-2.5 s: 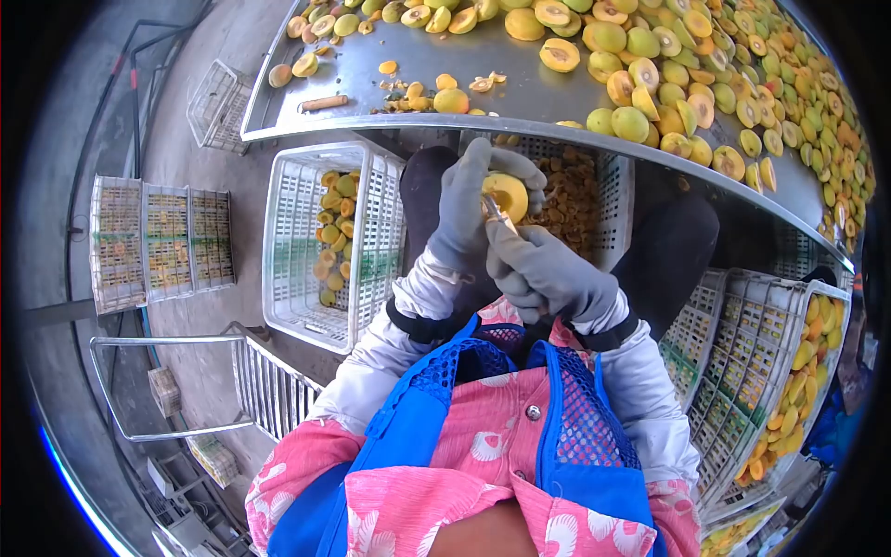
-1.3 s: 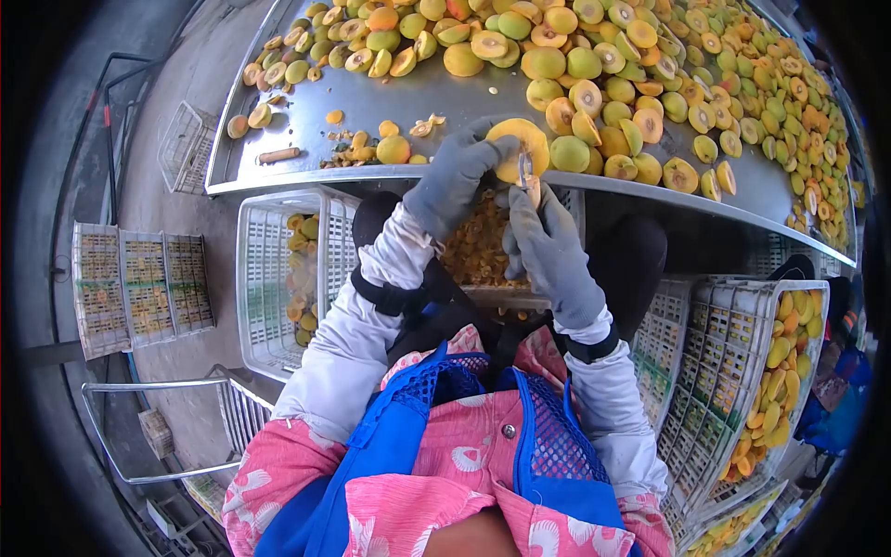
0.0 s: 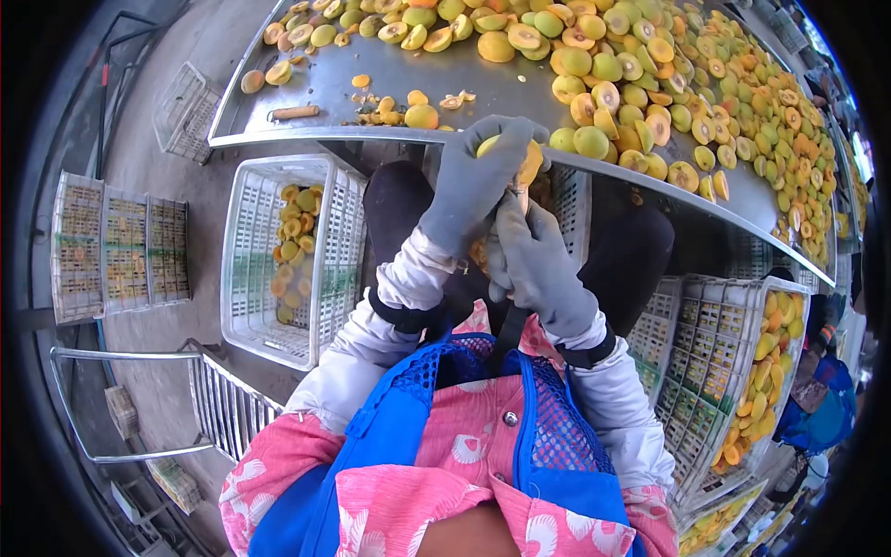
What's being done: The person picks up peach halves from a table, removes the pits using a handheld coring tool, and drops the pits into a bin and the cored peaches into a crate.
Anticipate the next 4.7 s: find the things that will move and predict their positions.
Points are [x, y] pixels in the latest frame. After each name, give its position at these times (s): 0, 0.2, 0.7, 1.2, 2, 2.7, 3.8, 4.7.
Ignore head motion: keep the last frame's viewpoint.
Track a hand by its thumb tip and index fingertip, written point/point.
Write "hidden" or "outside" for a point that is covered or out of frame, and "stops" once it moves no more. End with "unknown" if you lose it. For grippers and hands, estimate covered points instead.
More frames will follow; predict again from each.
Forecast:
coring tool with pale wooden handle: [522, 199] [506, 208] [503, 208] [551, 197] [547, 154] [544, 178] [514, 176] [528, 178]
yellow peach half: [515, 157] [519, 185] [474, 183] hidden hidden hidden hidden hidden
large orange peach half: [496, 46] [496, 46] [496, 46] [496, 46] [531, 131] [523, 154] [488, 131] [517, 142]
left hand: [515, 118]/[540, 134] [527, 145]/[546, 164] [450, 149]/[476, 159] [477, 68]/[466, 45] [512, 100]/[536, 126] [506, 122]/[532, 119] [509, 116]/[498, 101] [527, 115]/[529, 112]
right hand: [502, 195]/[495, 224] [514, 199]/[500, 245] [523, 207]/[507, 252] [553, 192]/[532, 222] [537, 171]/[529, 181] [537, 190]/[517, 210] [495, 175]/[485, 211] [518, 170]/[509, 216]

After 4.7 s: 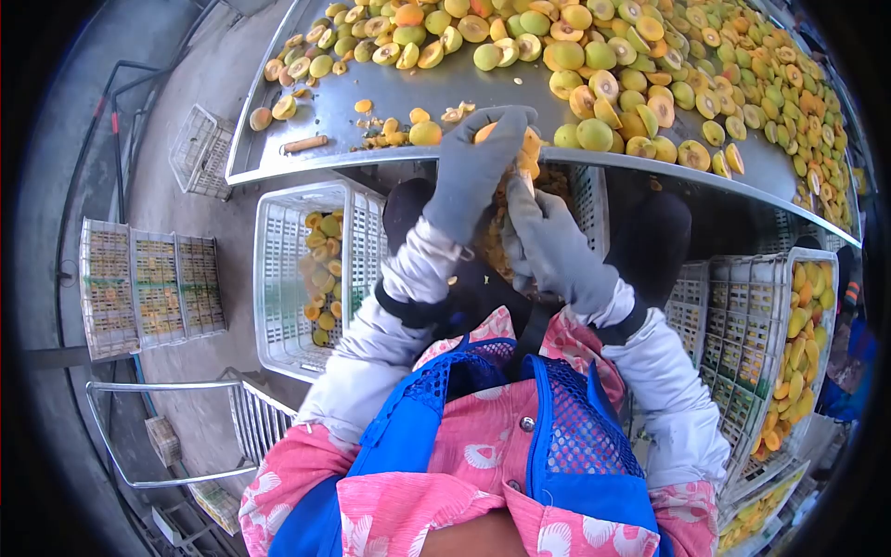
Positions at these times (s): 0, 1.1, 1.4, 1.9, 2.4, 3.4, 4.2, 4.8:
coring tool with pale wooden handle: [525, 182] [507, 142] [450, 44] [520, 111] [523, 129] stops
large orange peach half: [512, 148] [474, 114] [353, 156] [273, 132] [316, 114] [298, 123] [290, 113] [298, 119]
left hand: [516, 119]/[520, 116] [461, 91]/[468, 91] [321, 148]/[338, 140] [241, 141]/[268, 113] [292, 116]/[312, 98] [280, 127]/[290, 116] [298, 109]/[274, 110] [280, 127]/[290, 114]
right hand: [514, 175]/[512, 222] [486, 151]/[494, 163] [420, 53]/[432, 82] [489, 95]/[512, 85] [347, 40]/[350, 3] [334, 2]/outside [332, 21]/outside [335, 23]/outside

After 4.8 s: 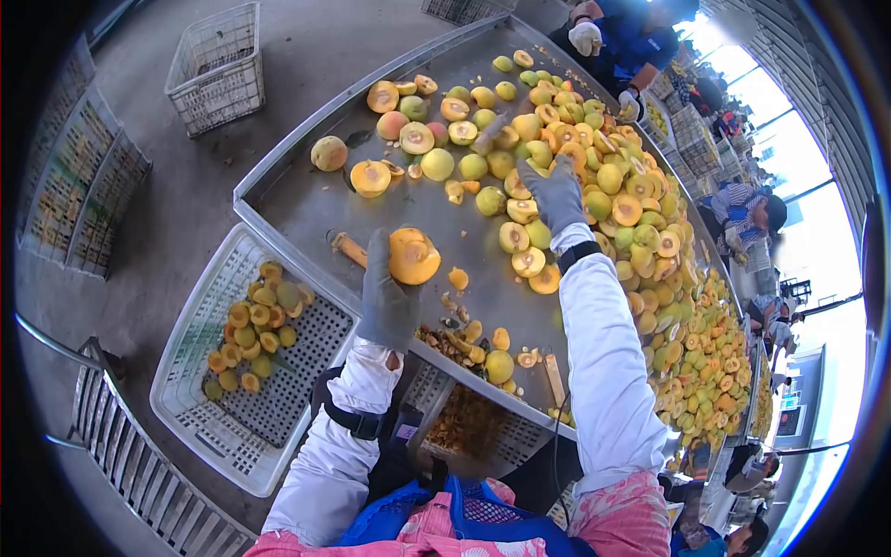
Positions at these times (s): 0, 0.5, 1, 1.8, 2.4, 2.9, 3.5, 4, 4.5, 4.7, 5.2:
coring tool with grey wrapped handle: [490, 134] [490, 126] [571, 342] [582, 431] [574, 428] [589, 444] [599, 451] [580, 471] [547, 476] [525, 465] [538, 439]
large orange peach half: [412, 256] [413, 254] [506, 303] [589, 415] [585, 396] [585, 397] [597, 422] [570, 431] [495, 451] hidden hidden
left hand: [385, 244]/[400, 229] [381, 236]/[409, 229] [494, 288]/[504, 275] [599, 403]/[602, 389] [599, 386]/[595, 377] [603, 389]/[595, 382] [615, 399]/[616, 406] [580, 407]/[583, 411] [481, 455]/[497, 423] [296, 380]/[300, 364] [380, 174]/[358, 161]
right hand: [519, 164]/[558, 159] [469, 129]/[483, 127] [572, 346]/[553, 319] [565, 434]/[566, 429] [558, 427]/[552, 427] [574, 440]/[565, 450] [591, 447]/[573, 462] [573, 468]/[554, 482] [540, 471]/[525, 482] [517, 468]/[521, 470] [526, 448]/[529, 451]

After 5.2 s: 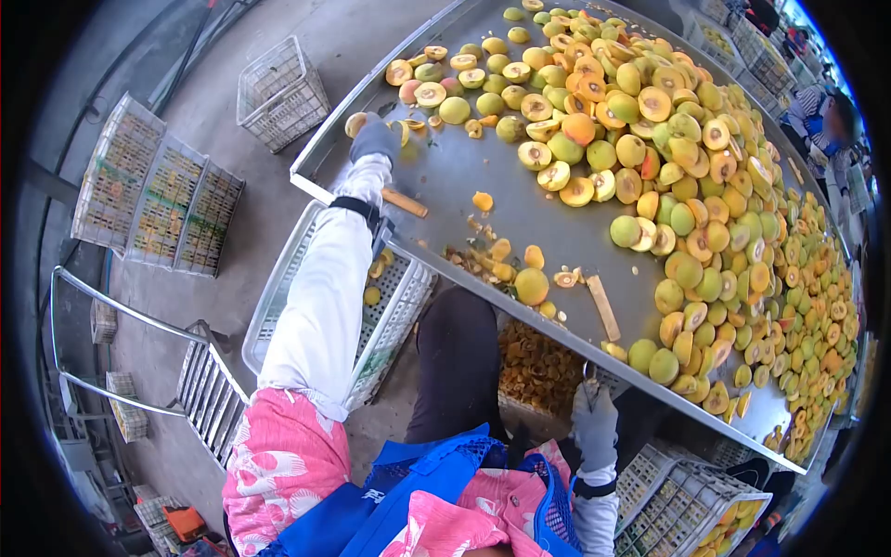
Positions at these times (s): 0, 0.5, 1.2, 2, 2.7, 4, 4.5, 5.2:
coring tool with grey wrapped handle: [590, 382] [586, 327] [639, 426] [628, 446] [610, 441] [585, 423] [590, 419] [582, 415]
yellow peach half: [395, 134] [561, 267] [665, 420] [639, 439] [503, 359] hidden hidden hidden
left hand: [399, 130]/[380, 125] [564, 252]/[573, 240] [688, 403]/[695, 391] [666, 422]/[662, 428] [491, 331]/[504, 323] [529, 353]/[532, 342] [581, 149]/[580, 116] [582, 178]/[586, 167]
right hand: [577, 392]/[583, 398] [571, 351]/[566, 348] [628, 428]/[623, 411] [629, 449]/[594, 469] [596, 445]/[571, 457] [578, 430]/[559, 444] [581, 420]/[566, 434] [576, 420]/[561, 433]

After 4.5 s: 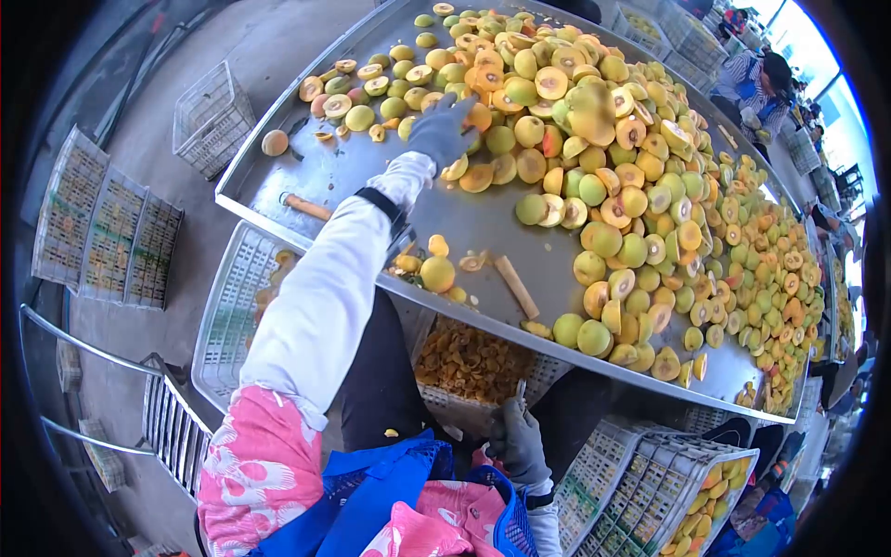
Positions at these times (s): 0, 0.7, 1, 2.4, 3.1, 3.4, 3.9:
coring tool with grey wrapped handle: [521, 397] [509, 393] [537, 357] [581, 379] [558, 401] [551, 413] [563, 429]
yellow-green peach half: hidden [478, 164] [519, 259] [573, 305] [565, 379] [561, 375] [569, 403]
left hand: [472, 132]/[469, 102] [465, 156]/[475, 147] [499, 249]/[523, 239] [567, 314]/[574, 282] [580, 360]/[588, 358] [585, 369]/[574, 363] [592, 374]/[591, 381]
right hand: [511, 399]/[499, 416] [503, 398]/[491, 414] [523, 374]/[510, 379] [569, 393]/[552, 396] [544, 405]/[539, 393] [539, 412]/[521, 405] [557, 430]/[522, 458]

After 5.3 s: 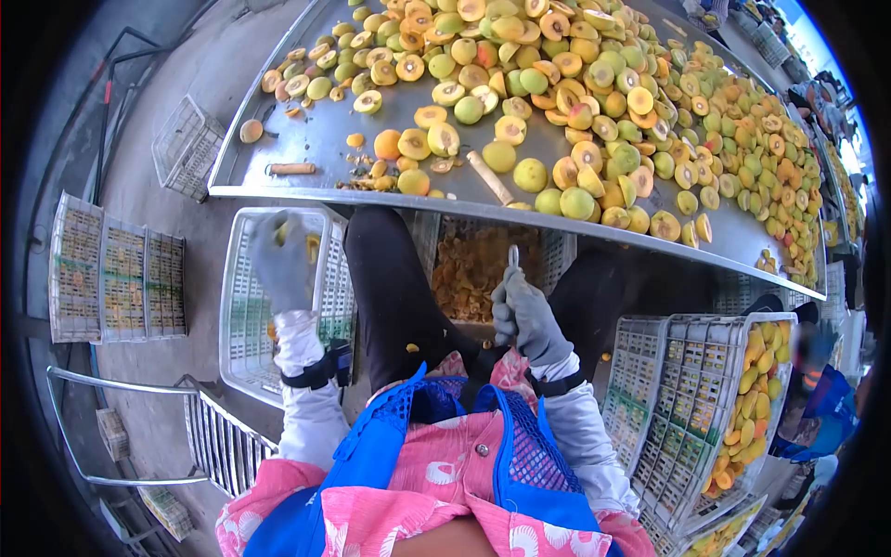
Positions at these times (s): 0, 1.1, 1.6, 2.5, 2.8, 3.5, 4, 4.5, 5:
coring tool with grey wrapped handle: [512, 265] [524, 199] [527, 227] [516, 239] [496, 223] [492, 280] [479, 276] [492, 268] [556, 245]
yellow-orange peach half: [510, 130] [517, 176] [521, 191] [521, 205] [506, 205] [503, 255] [494, 253] [302, 254] hidden
left hand: [288, 218]/[286, 211] [537, 190]/[529, 151] [504, 145]/[538, 156] [522, 165]/[542, 181] [491, 155]/[530, 177] [510, 214]/[529, 242] [485, 213]/[510, 237] [281, 236]/[291, 235] [357, 179]/[366, 174]
right hand: [516, 267]/[500, 297] [514, 213]/[498, 225] [513, 233]/[506, 221] [500, 237]/[485, 265] [492, 231]/[480, 263] [511, 270]/[494, 304] [491, 269]/[476, 303] [491, 274]/[498, 282] [545, 257]/[543, 264]

